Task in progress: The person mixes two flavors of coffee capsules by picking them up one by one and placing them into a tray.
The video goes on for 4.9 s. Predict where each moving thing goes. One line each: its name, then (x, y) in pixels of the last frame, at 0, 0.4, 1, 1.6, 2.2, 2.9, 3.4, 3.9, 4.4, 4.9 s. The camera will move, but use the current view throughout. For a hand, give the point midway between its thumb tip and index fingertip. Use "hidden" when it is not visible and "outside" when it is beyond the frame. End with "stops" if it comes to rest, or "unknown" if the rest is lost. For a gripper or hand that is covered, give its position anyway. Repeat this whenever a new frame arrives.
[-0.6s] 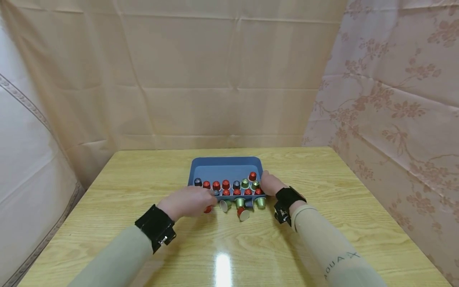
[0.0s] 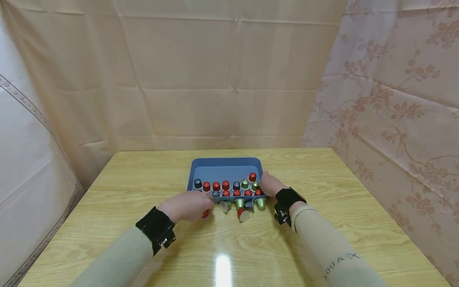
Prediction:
red coffee capsule: (206, 214) (208, 201) (207, 187) (206, 189) stops
left hand: (205, 213) (210, 203) (213, 189) (211, 191) (210, 192) (225, 204) (227, 209) (228, 213) (229, 218) (228, 217)

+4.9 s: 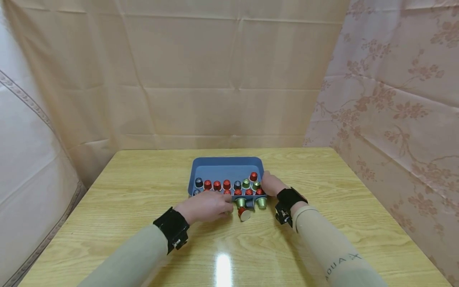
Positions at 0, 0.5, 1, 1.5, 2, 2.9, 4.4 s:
green coffee capsule: (225, 213) (223, 216) (222, 215) (224, 208) (222, 191) (202, 178) (198, 186)
left hand: (229, 216) (228, 218) (227, 218) (229, 211) (228, 192) (210, 181) (198, 179)

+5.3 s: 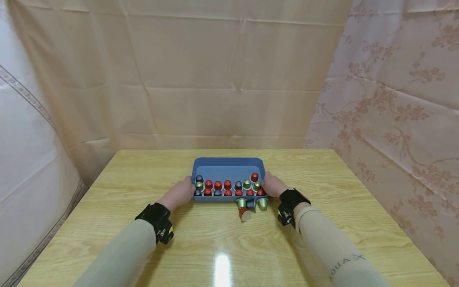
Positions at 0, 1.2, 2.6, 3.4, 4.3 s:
green coffee capsule: (263, 203) (263, 203) (273, 193) (266, 163) (246, 171)
right hand: (265, 180) (268, 194) (273, 195) (261, 167) (244, 175)

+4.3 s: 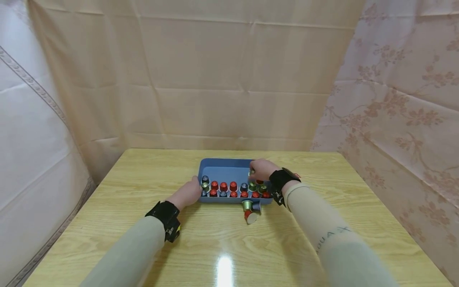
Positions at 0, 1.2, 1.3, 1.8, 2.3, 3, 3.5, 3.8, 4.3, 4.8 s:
green coffee capsule: (247, 205) (247, 205) (247, 205) (247, 205) (247, 205) hidden hidden hidden (229, 197) (235, 180)
right hand: (250, 176) (250, 174) (249, 176) (245, 188) (245, 205) (244, 210) (240, 206) (237, 205) (229, 199) (234, 181)

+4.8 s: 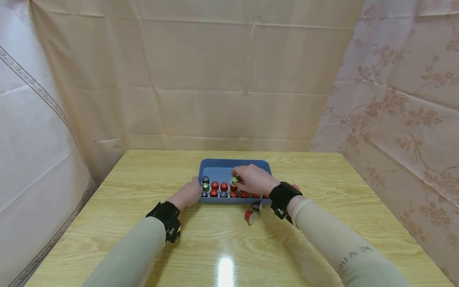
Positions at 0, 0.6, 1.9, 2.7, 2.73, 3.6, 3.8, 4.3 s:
red coffee capsule: (251, 217) (251, 217) (251, 217) (251, 217) (251, 217) (251, 217) (251, 217) (247, 204)
right hand: (234, 181) (241, 175) (239, 177) (240, 205) (241, 205) (244, 216) stops

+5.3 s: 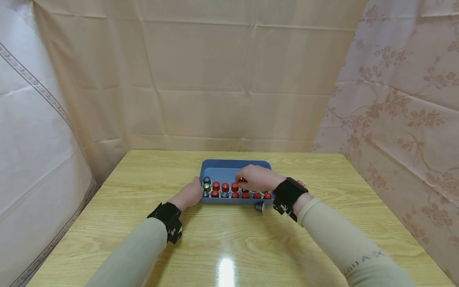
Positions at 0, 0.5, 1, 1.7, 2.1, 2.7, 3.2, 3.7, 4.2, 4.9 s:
red coffee capsule: (242, 181) (251, 169) (258, 166) (260, 169) (260, 173) stops
right hand: (238, 186) (247, 173) (255, 169) (259, 169) (259, 169) (255, 172) (251, 189) (254, 204) (256, 209) (257, 215)

